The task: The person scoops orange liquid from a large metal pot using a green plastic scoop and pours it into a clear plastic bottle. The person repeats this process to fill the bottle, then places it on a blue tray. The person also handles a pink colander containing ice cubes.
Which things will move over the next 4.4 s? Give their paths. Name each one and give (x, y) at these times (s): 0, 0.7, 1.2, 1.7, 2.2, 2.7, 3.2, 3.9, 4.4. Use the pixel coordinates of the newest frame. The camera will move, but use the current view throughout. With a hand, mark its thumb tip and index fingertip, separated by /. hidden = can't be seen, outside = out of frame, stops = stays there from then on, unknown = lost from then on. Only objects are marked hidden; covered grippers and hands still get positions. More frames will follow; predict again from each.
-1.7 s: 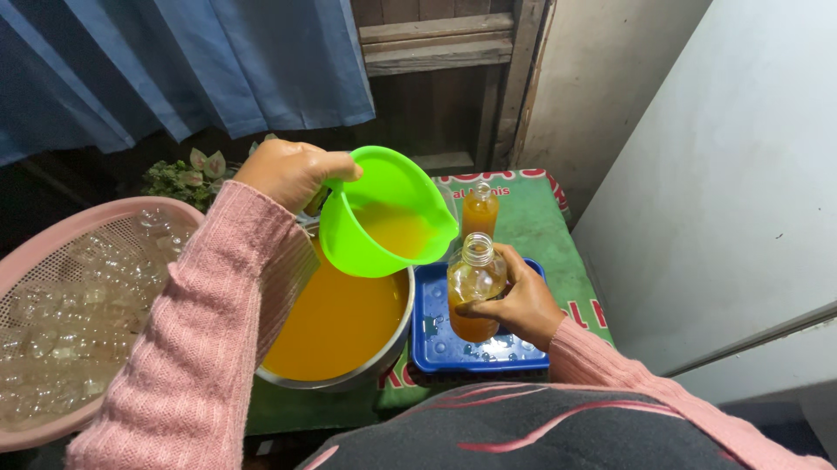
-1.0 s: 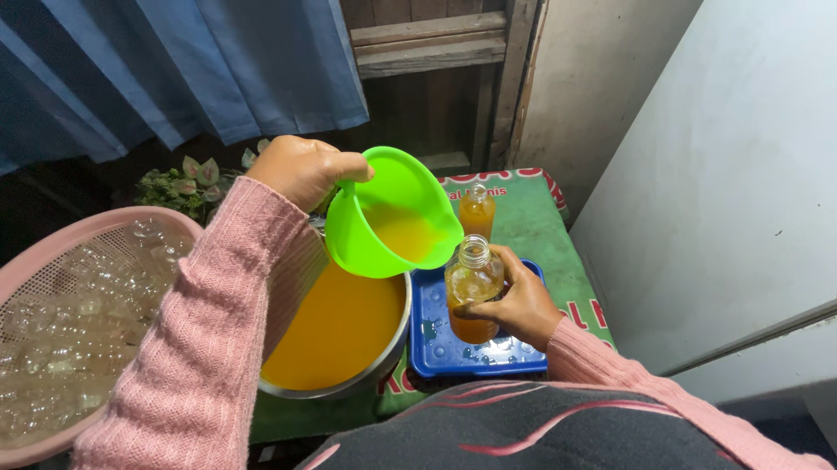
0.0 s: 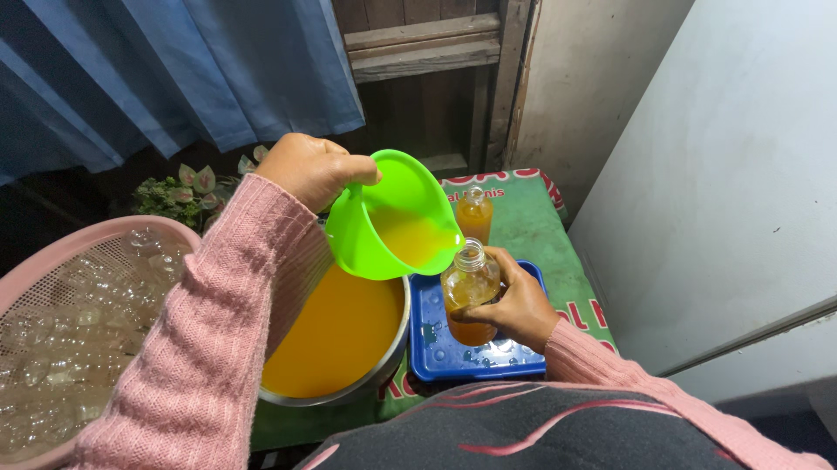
left hand: (372, 174)/(360, 186) (373, 179)/(364, 191) (375, 178)/(364, 191) (376, 181)/(364, 193) (381, 179)/(366, 189) (381, 180)/(367, 190) (385, 178)/(370, 189) stops

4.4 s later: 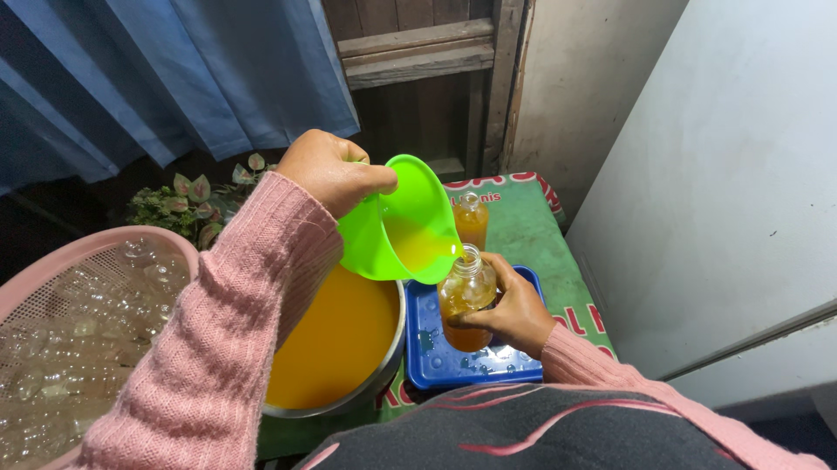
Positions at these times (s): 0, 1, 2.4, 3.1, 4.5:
left hand: (389, 182)/(375, 192) (390, 182)/(374, 191) (393, 180)/(375, 178) (396, 183)/(375, 175) (402, 188)/(381, 181)

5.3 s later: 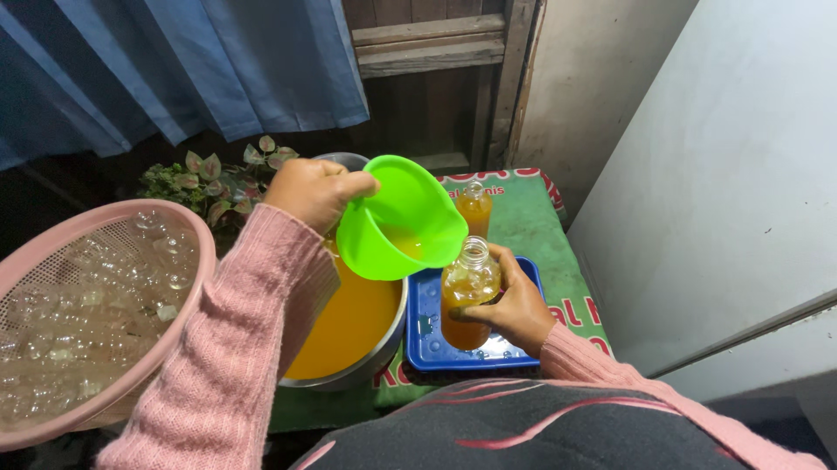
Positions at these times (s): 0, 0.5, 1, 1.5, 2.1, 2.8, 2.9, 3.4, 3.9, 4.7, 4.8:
green plastic scoop: (398, 219) (366, 237) (364, 240) (374, 221) (365, 209) (367, 203) (367, 204) (356, 245) (429, 246) (462, 309) (459, 308)
clear bottle of orange drink: (469, 294) (477, 293) (498, 280) (513, 217) (500, 210) (503, 213) (503, 214) (502, 223) stops
left hand: (368, 187)/(364, 204) (318, 211)/(319, 226) (316, 220)/(320, 229) (325, 198)/(329, 214) (322, 189)/(325, 205) (323, 184)/(327, 199) (322, 184)/(326, 201) (322, 232)/(328, 252) (447, 286)/(452, 296) (366, 310)/(353, 305) (352, 314)/(337, 308)
right hand: (457, 315)/(475, 246) (464, 310)/(483, 250) (486, 287)/(502, 233) (506, 225)/(531, 184) (500, 222)/(514, 186) (505, 228)/(520, 186) (509, 231)/(524, 188) (474, 227)/(472, 215) (452, 262)/(449, 285) (485, 319)/(488, 326) (482, 314)/(489, 327)

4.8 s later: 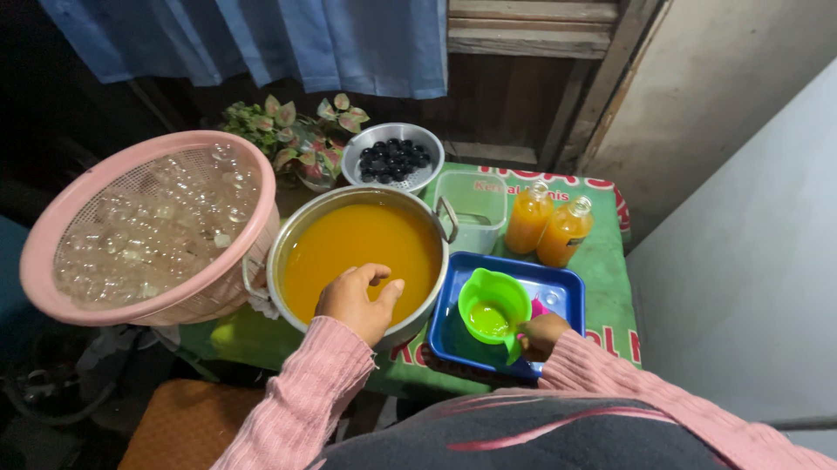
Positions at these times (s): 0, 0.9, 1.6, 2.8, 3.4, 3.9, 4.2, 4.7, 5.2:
green plastic scoop: (494, 307) (437, 298) stops
empty clear bottle with black label: hidden hidden hidden hidden (173, 185) (125, 138) (202, 134) (275, 156) (380, 210)
left hand: (398, 283)/(385, 273) (195, 239)/(136, 194) (127, 232)/(80, 185) (232, 240)/(222, 212) (204, 204)/(208, 191) (155, 184)/(164, 172) (190, 210)/(199, 193) (273, 199)/(285, 154) (388, 254)/(391, 200)
right hand: (517, 320)/(521, 335) (248, 223)/(265, 142) (162, 216)/(177, 143) (206, 232)/(220, 168) (213, 223)/(228, 161) (193, 184)/(225, 167) (185, 171)/(244, 140) (255, 206)/(299, 146) (354, 266)/(392, 197)

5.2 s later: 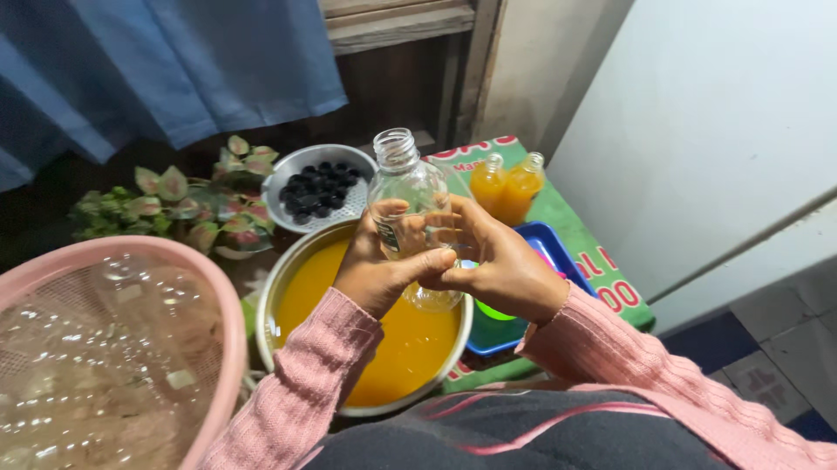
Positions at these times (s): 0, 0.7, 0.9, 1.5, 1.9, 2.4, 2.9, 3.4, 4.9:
green plastic scoop: (494, 308) (494, 308) (494, 308) (494, 308) (494, 308) (494, 308) (519, 286) (537, 184) (434, 293)
empty clear bottle with black label: (415, 219) (588, 201) (597, 202) (652, 183) (597, 208) (447, 231) (411, 244) (341, 221) (329, 275)
left hand: (440, 258)/(407, 208) (608, 226)/(557, 186) (606, 227)/(562, 190) (536, 289)/(535, 304) (603, 262)/(554, 204) (493, 259)/(422, 215) (452, 267)/(382, 226) (381, 243)/(302, 191) (361, 286)/(298, 252)
right hand: (425, 282)/(423, 201) (604, 247)/(586, 182) (616, 247)/(600, 184) (641, 219)/(652, 161) (617, 238)/(597, 184) (538, 284)/(540, 299) (530, 281)/(528, 297) (574, 186)/(563, 197) (447, 261)/(451, 260)

